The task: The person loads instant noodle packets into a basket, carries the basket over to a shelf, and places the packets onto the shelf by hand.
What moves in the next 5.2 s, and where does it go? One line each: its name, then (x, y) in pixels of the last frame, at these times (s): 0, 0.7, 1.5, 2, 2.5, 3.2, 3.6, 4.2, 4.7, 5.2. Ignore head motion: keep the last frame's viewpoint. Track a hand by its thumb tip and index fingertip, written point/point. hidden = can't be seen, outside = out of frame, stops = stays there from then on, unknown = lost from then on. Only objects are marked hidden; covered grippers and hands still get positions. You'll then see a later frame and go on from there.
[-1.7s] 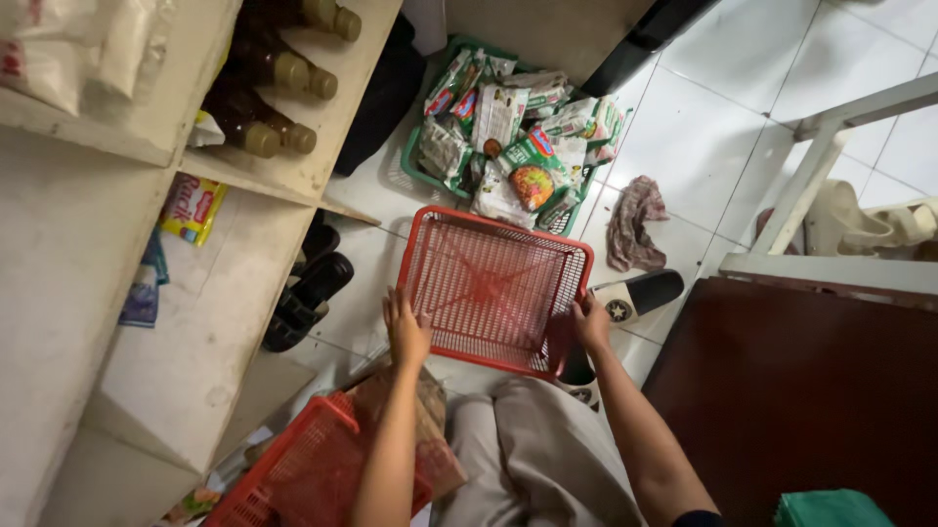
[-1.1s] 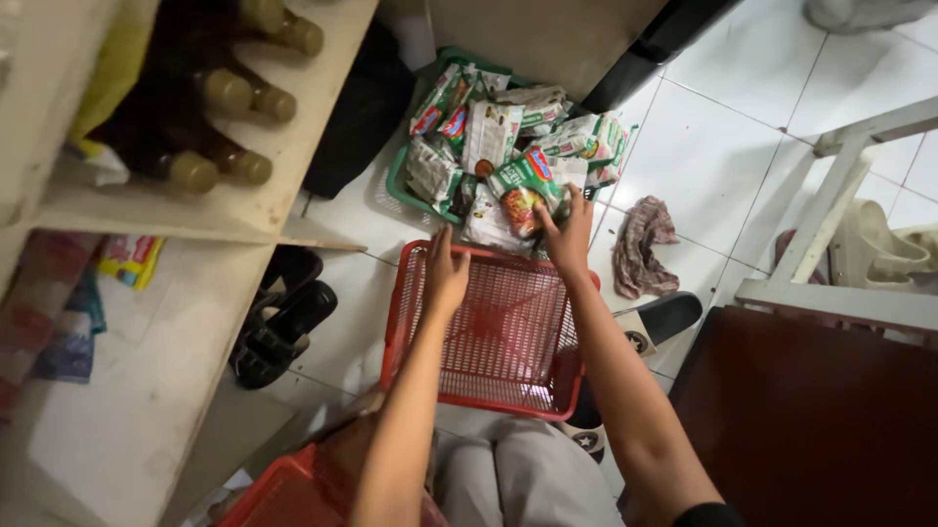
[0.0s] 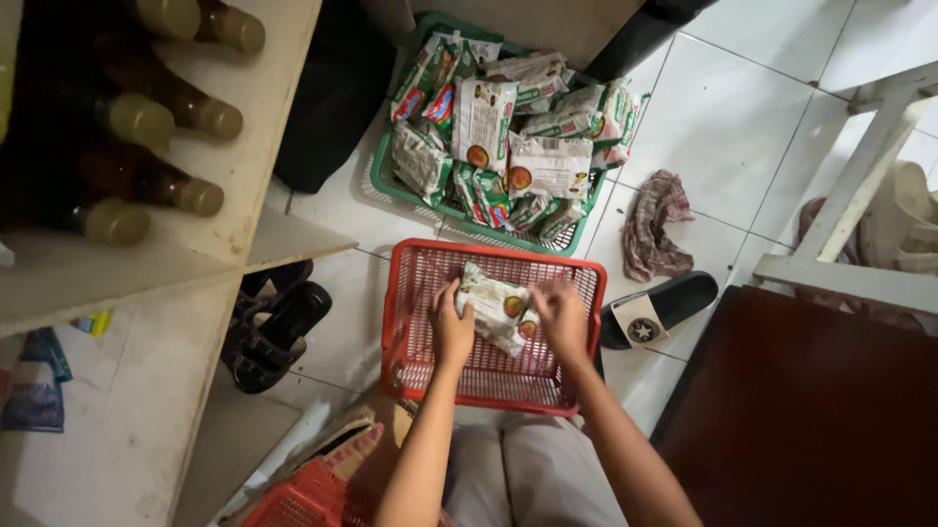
red plastic basket: (492, 328) (492, 328) (492, 328) (492, 328) (492, 328) (492, 328) (492, 328) (500, 316) (544, 347) outside
green and white noodle packet: (482, 124) (482, 124) (482, 124) (482, 124) (482, 124) (474, 211) (482, 300) outside stops
green and white noodle packet: (531, 211) (531, 211) (531, 211) (531, 211) (531, 211) (566, 210) (559, 269) outside stops
green and white noodle packet: (421, 161) (425, 161) (425, 231) (455, 295) (457, 347) stops
green and white noodle packet: (481, 195) (481, 195) (478, 172) (524, 262) outside stops
green and white noodle packet: (494, 302) (465, 273) stops
green and white noodle packet: (550, 165) (521, 293) (513, 288) hidden hidden hidden hidden hidden hidden hidden
left hand: (468, 302)/(455, 280) (465, 220)/(441, 177) (437, 276)/(444, 251) (469, 329)/(475, 318) (463, 220)/(448, 198) (425, 265)/(419, 243) (443, 322)/(448, 304) (410, 303)/(395, 277) (419, 311)/(419, 293) (302, 489)/(302, 423)
right hand: (530, 294)/(540, 291) (528, 303)/(535, 294) (466, 187)/(511, 136) (520, 310)/(522, 266) (543, 249)/(534, 203) (586, 251)/(589, 231) (572, 310)/(580, 288) (586, 330)/(617, 308) (646, 349)/(662, 326) (852, 432)/(865, 401)

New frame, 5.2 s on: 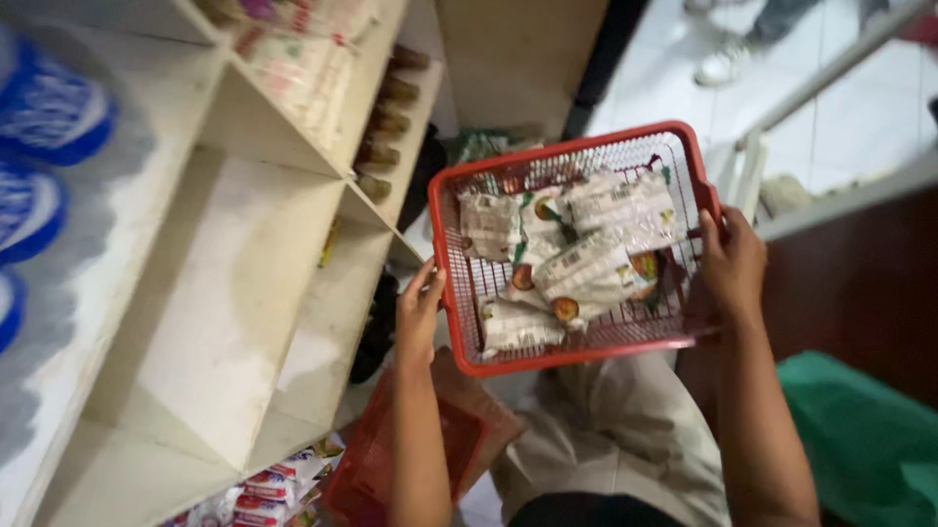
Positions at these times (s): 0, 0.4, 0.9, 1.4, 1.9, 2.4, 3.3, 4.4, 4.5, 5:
red plastic basket: (575, 249) (522, 331) outside outside outside outside hidden outside outside outside
left hand: (442, 275)/(438, 257) (384, 338)/(375, 316) (351, 506)/(310, 471) outside outside outside outside outside outside outside
right hand: (705, 213)/(715, 208) (679, 220)/(688, 224) (702, 241)/(721, 248) (603, 329)/(629, 325) (538, 363)/(536, 323) (569, 430)/(568, 382) (554, 460)/(556, 412) (516, 291)/(518, 254) (513, 292)/(515, 257) (511, 306)/(512, 275)

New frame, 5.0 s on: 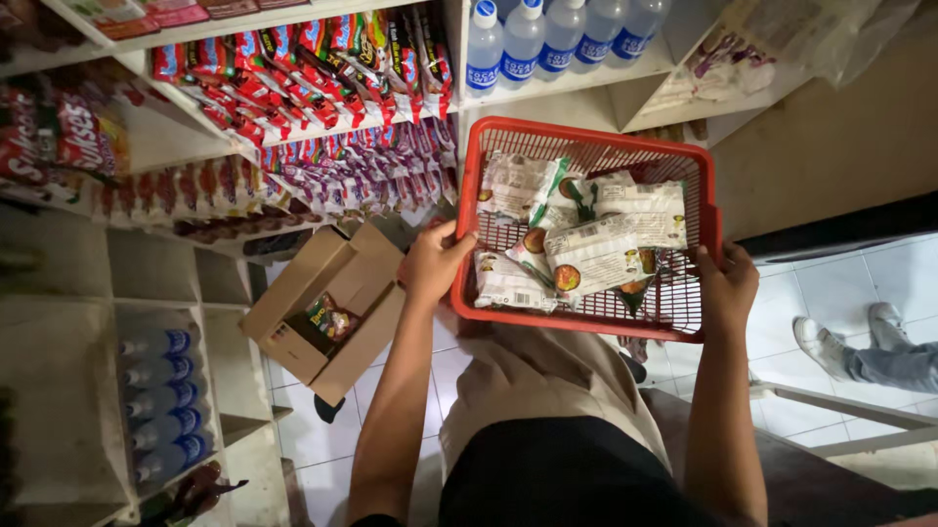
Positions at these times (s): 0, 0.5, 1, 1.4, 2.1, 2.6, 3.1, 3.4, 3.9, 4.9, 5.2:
red plastic basket: (585, 230) (586, 229) (595, 227) (595, 230) (597, 238) (597, 240) (587, 259) (580, 263) (582, 269) (589, 277) (582, 269)
left hand: (474, 234)/(470, 227) (480, 238)/(478, 230) (484, 230)/(482, 222) (487, 233)/(486, 225) (489, 237)/(486, 226) (491, 252)/(487, 240) (479, 281)/(474, 266) (470, 286)/(465, 272) (472, 292)/(470, 276) (485, 285)/(480, 278) (486, 282)/(478, 273)
right hand: (701, 249)/(707, 243) (699, 248)/(701, 241) (710, 247)/(714, 239) (710, 247)/(713, 240) (712, 252)/(721, 249) (710, 250)/(719, 244) (699, 262)/(707, 256) (694, 259)/(706, 249) (698, 262)/(710, 253) (702, 277)/(711, 271) (688, 263)/(694, 255)

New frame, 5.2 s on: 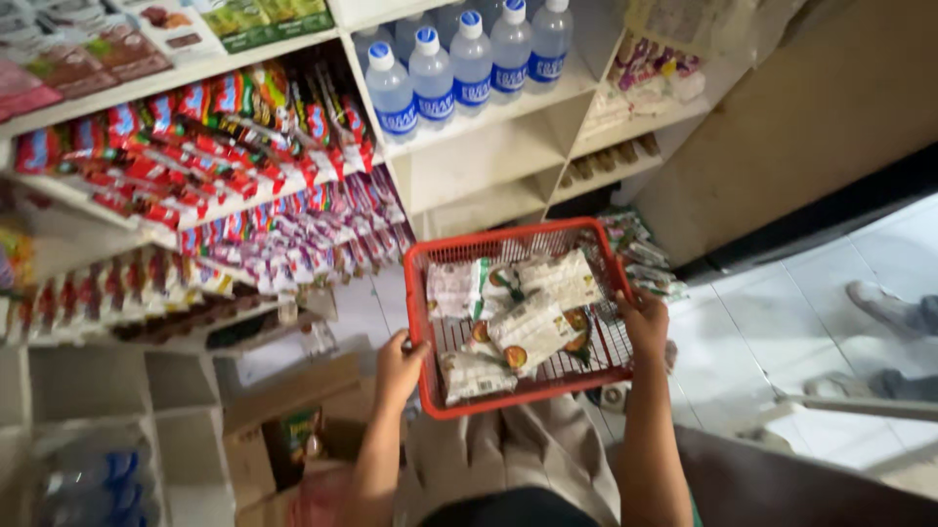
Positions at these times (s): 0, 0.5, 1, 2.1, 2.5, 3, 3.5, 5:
red plastic basket: (520, 316) (508, 294) (494, 284) (485, 274) (490, 276) (486, 277) (487, 275) (482, 284)
green and white noodle packet: (531, 334) (531, 334) (531, 334) (531, 334) (531, 334) (531, 334) (531, 334) (487, 343)
left hand: (426, 344)/(419, 336) (422, 308)/(421, 308) (424, 298)/(420, 291) (415, 291)/(413, 286) (420, 300)/(409, 293) (413, 295)/(405, 296) (417, 297)/(404, 295) (467, 314)/(463, 302)
right hand: (621, 295)/(627, 287) (594, 280)/(604, 265) (569, 274)/(576, 260) (557, 242)/(563, 227) (561, 238)/(566, 222) (557, 245)/(560, 229) (557, 242)/(561, 225) (498, 303)/(510, 290)

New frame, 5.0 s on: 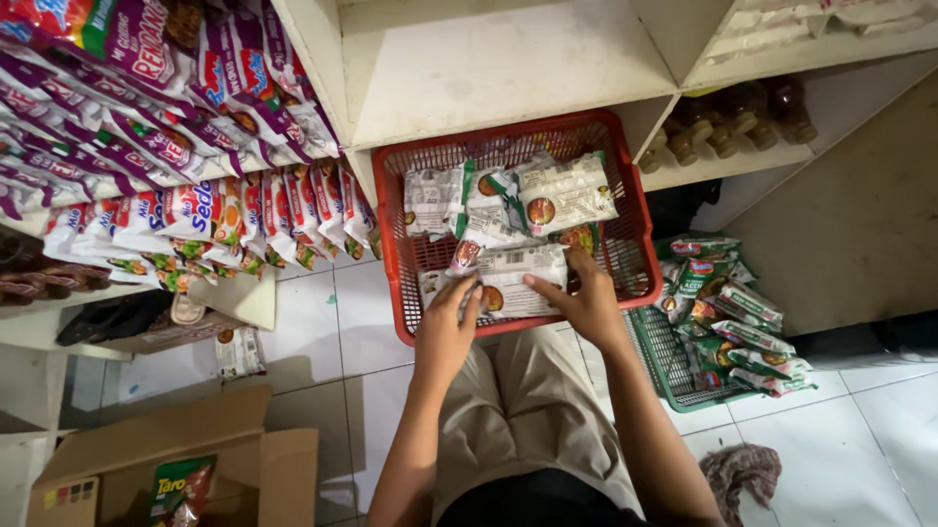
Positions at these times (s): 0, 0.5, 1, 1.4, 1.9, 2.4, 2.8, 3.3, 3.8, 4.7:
green and white noodle packet: (520, 281) (522, 268) (481, 280) (475, 300) (484, 313) (455, 319) (421, 325) (445, 326) (478, 304) (500, 291)
left hand: (476, 293)/(473, 275) (450, 293)/(455, 269) (454, 292)/(449, 268) (422, 299)/(434, 283) (430, 295)/(436, 267) (398, 293)/(410, 278) (344, 306)/(360, 288) (369, 301)/(379, 289) (417, 266)/(422, 256) (455, 270)/(454, 250)
right hand: (530, 283)/(554, 267) (527, 292)/(554, 261) (484, 345)/(479, 287) (538, 252)/(533, 209) (523, 284)/(516, 260) (513, 287)/(509, 268) (497, 281)/(489, 286) (518, 272)/(509, 272) (553, 263)/(541, 265) (525, 284)/(520, 270)

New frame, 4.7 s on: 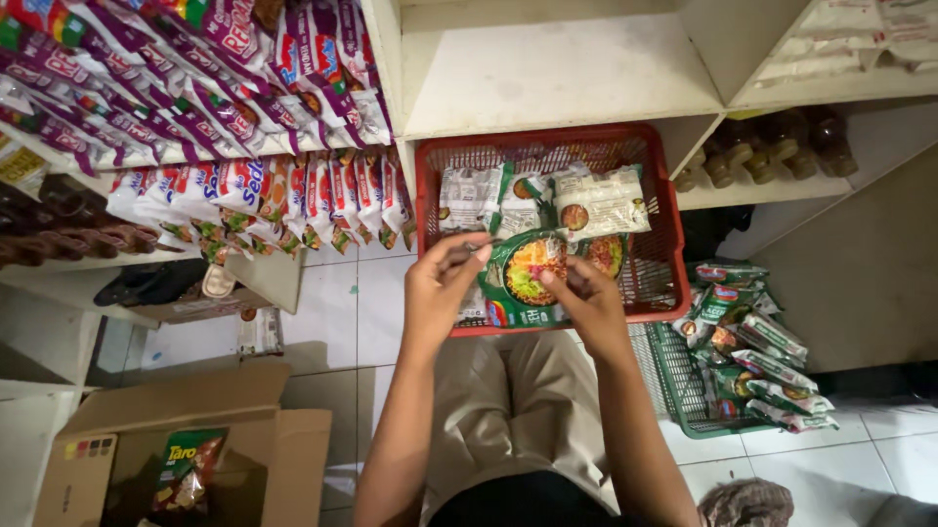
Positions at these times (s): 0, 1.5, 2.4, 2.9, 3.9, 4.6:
green and white noodle packet: (525, 278) (521, 261) (500, 259) (494, 257) (396, 52) (400, 34)
left hand: (484, 255)/(483, 237) (502, 243)/(500, 216) (431, 226)/(437, 216) (437, 244)/(440, 243) (389, 114)/(373, 82) (398, 121)/(386, 77)
right hand: (547, 276)/(543, 263) (544, 246)/(548, 237) (566, 227)/(552, 236) (557, 219)/(540, 223) (422, 142)/(426, 66) (404, 124)/(429, 57)

